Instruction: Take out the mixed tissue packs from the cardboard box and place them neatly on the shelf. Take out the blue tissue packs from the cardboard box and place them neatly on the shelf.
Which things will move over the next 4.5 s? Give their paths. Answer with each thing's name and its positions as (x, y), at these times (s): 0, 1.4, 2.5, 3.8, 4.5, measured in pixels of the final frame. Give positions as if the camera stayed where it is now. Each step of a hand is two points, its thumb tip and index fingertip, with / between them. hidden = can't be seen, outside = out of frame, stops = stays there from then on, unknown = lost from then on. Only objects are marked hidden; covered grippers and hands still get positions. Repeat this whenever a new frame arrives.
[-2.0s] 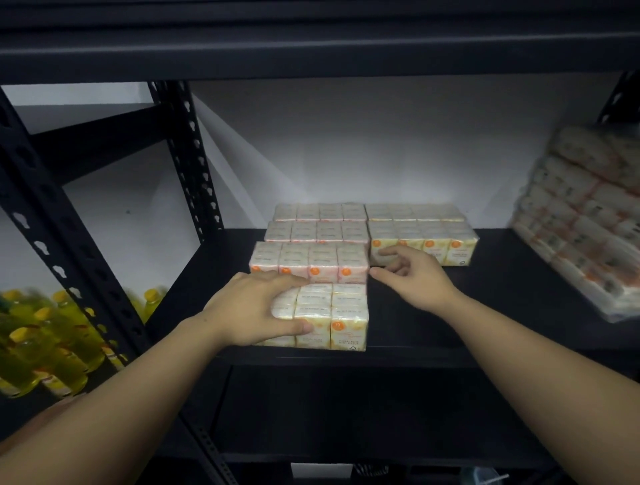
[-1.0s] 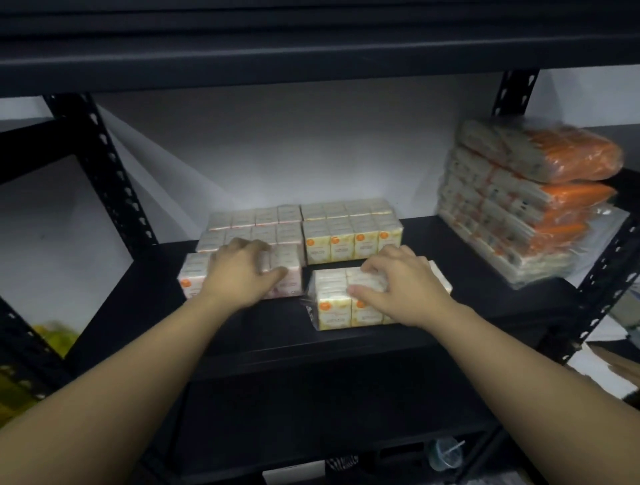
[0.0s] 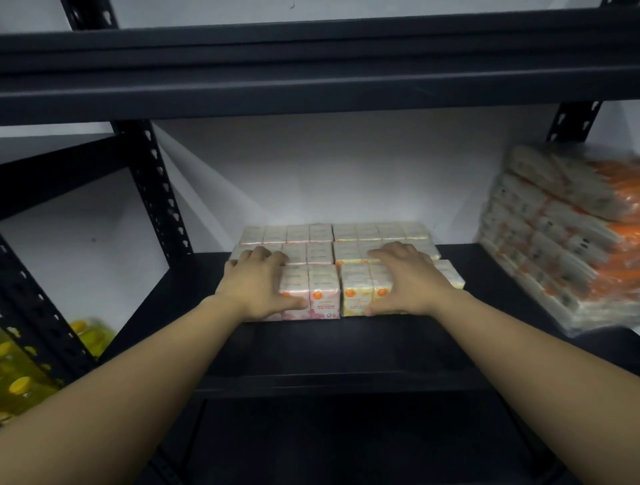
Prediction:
yellow tissue multipack: (400, 287) (406, 291) (405, 286) (398, 273) (398, 273)
left hand: (307, 299)/(289, 256) (319, 300)/(319, 255) (317, 301)/(305, 248) outside outside
right hand: (364, 311)/(368, 250) (356, 314)/(351, 252) (349, 307)/(365, 246) outside/(387, 483) outside

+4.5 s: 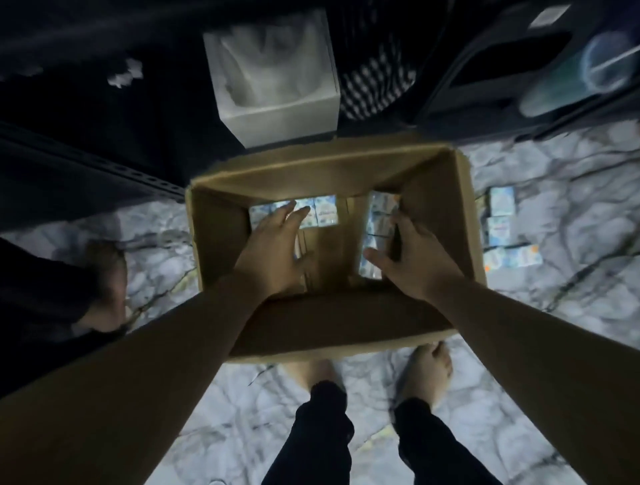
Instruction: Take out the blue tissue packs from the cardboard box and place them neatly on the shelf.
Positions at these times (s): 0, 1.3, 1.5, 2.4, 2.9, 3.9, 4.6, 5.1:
blue tissue multipack: (293, 213) (266, 245) (222, 274) hidden hidden hidden hidden hidden
blue tissue multipack: (378, 235) (515, 197) hidden hidden hidden hidden hidden hidden
left hand: (312, 254)/(303, 207) (301, 328)/(248, 212) unknown
right hand: (365, 248)/(395, 208) (490, 301)/(573, 181) unknown

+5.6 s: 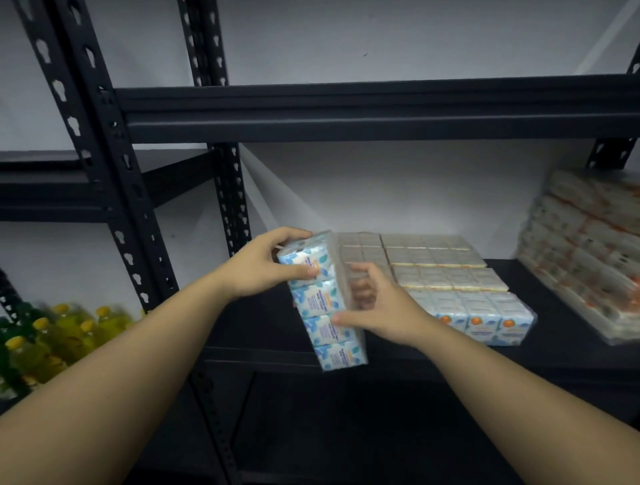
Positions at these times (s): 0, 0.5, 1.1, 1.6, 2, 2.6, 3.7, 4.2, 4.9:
blue tissue multipack: (324, 301) (284, 327) (284, 332) (267, 333) (250, 337) (271, 337) (345, 312) stops
left hand: (316, 272)/(313, 239) (247, 325)/(237, 318) (274, 339)/(243, 318) (290, 387)/(251, 339) (249, 378)/(213, 347) (234, 371)/(207, 328) (316, 315)/(297, 288) (330, 312)/(308, 282) (332, 312)/(319, 277)
right hand: (332, 320)/(346, 270) (309, 344)/(311, 308) (306, 340)/(311, 318) (280, 345)/(289, 340) (283, 340)/(287, 319) (305, 333)/(308, 299) (388, 315)/(394, 293) (411, 329)/(421, 280) (391, 327)/(413, 269)

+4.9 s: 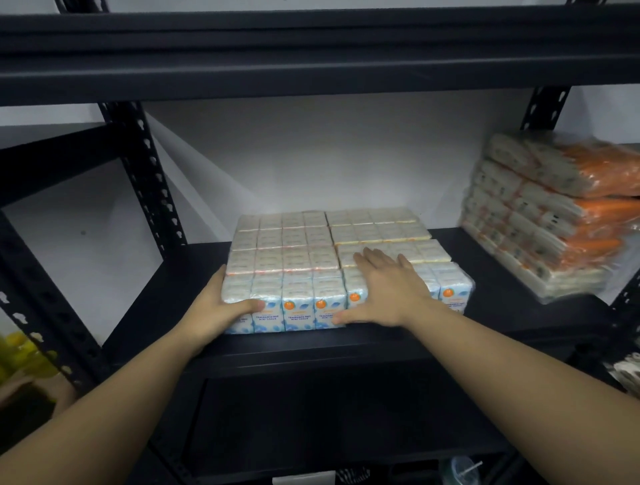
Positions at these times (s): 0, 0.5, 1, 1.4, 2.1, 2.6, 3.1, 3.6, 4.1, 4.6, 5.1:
yellow tissue multipack: (392, 253) (424, 251) (437, 250) stops
pink tissue multipack: (283, 261) (316, 258) (329, 257) stops
pink tissue multipack: (282, 238) (282, 238) (282, 238) (282, 237) (284, 240) (306, 238) (324, 236) stops
pink tissue multipack: (282, 220) (282, 220) (282, 220) (283, 220) (286, 220) (308, 219) (324, 218) (326, 217) (320, 219) stops
yellow tissue multipack: (380, 233) (380, 233) (380, 233) (380, 233) (381, 234) (401, 233) (417, 232) stops
yellow tissue multipack: (372, 216) (372, 216) (372, 216) (372, 216) (372, 216) (390, 215) (405, 214) stops
blue tissue multipack: (285, 301) (319, 298) (335, 298) stops
blue tissue multipack: (410, 291) (444, 288) (458, 287) (460, 286) (460, 286) (460, 286) (460, 286) (460, 286) (460, 286) (463, 287) (462, 282)
left hand: (266, 307)/(252, 268) (302, 302)/(284, 265) (312, 289)/(279, 252) (286, 237)/(261, 227) (282, 224)/(271, 231) (299, 229)/(288, 228) (321, 232)/(310, 230) (321, 231)/(307, 220) (366, 256)/(349, 228) (378, 308)/(360, 253) (378, 299)/(362, 249)
right hand: (332, 316)/(356, 249) (368, 302)/(386, 249) (385, 298)/(399, 249) (363, 294)/(368, 247) (364, 294)/(369, 249) (365, 296)/(368, 250) (366, 295)/(369, 250) (365, 295)/(368, 250) (397, 299)/(395, 246) (415, 304)/(410, 249) (410, 297)/(405, 249)

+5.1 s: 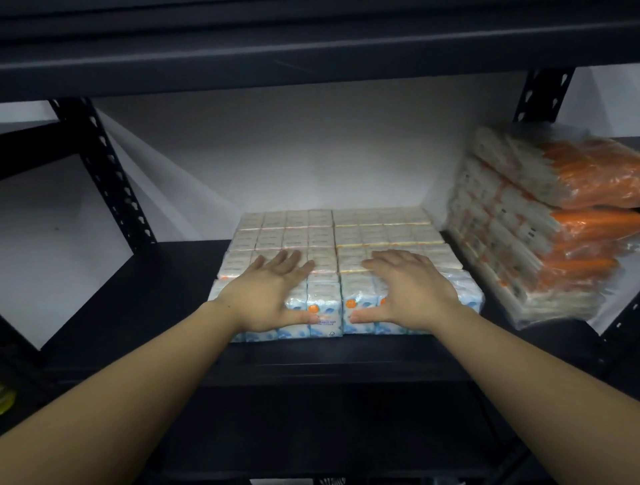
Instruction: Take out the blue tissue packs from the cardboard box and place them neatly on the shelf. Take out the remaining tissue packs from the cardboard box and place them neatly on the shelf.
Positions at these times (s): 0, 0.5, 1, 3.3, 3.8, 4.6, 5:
flat orange and white tissue packet: hidden hidden hidden hidden outside outside (130, 415)
left hand: (317, 317)/(313, 258) (309, 332)/(292, 270) (210, 441)/(216, 376) unknown
right hand: (351, 316)/(361, 259) (330, 334)/(344, 267) (250, 427)/(263, 398) unknown

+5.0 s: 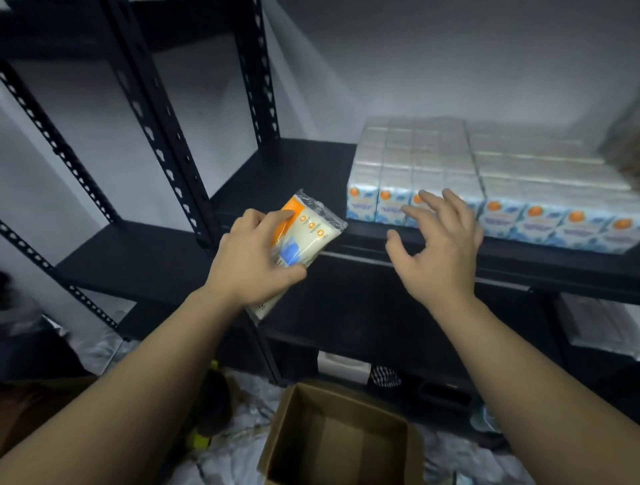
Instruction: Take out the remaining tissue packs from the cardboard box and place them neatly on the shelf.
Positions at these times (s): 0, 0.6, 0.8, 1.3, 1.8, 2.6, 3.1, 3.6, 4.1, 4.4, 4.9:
flat orange and white tissue packet: (294, 250) (287, 201) (288, 193) (300, 162) (303, 156) (306, 148) (307, 153) (307, 153) (307, 153) hidden hidden
left hand: (302, 266)/(289, 210) (313, 206)/(314, 180) (314, 196)/(311, 172) (321, 164)/(320, 146) (317, 166)/(313, 158) (320, 158)/(315, 153) (320, 202)/(314, 178) (418, 300)/(403, 257) (513, 443)/(488, 389) outside/(477, 438) outside
right hand: (395, 234)/(405, 213) (370, 210)/(402, 182) (372, 209)/(402, 182) (372, 208)/(402, 182) (373, 209)/(403, 183) (373, 209)/(403, 183) (374, 208)/(402, 182) (472, 295)/(489, 257) (588, 478)/(604, 438) outside outside

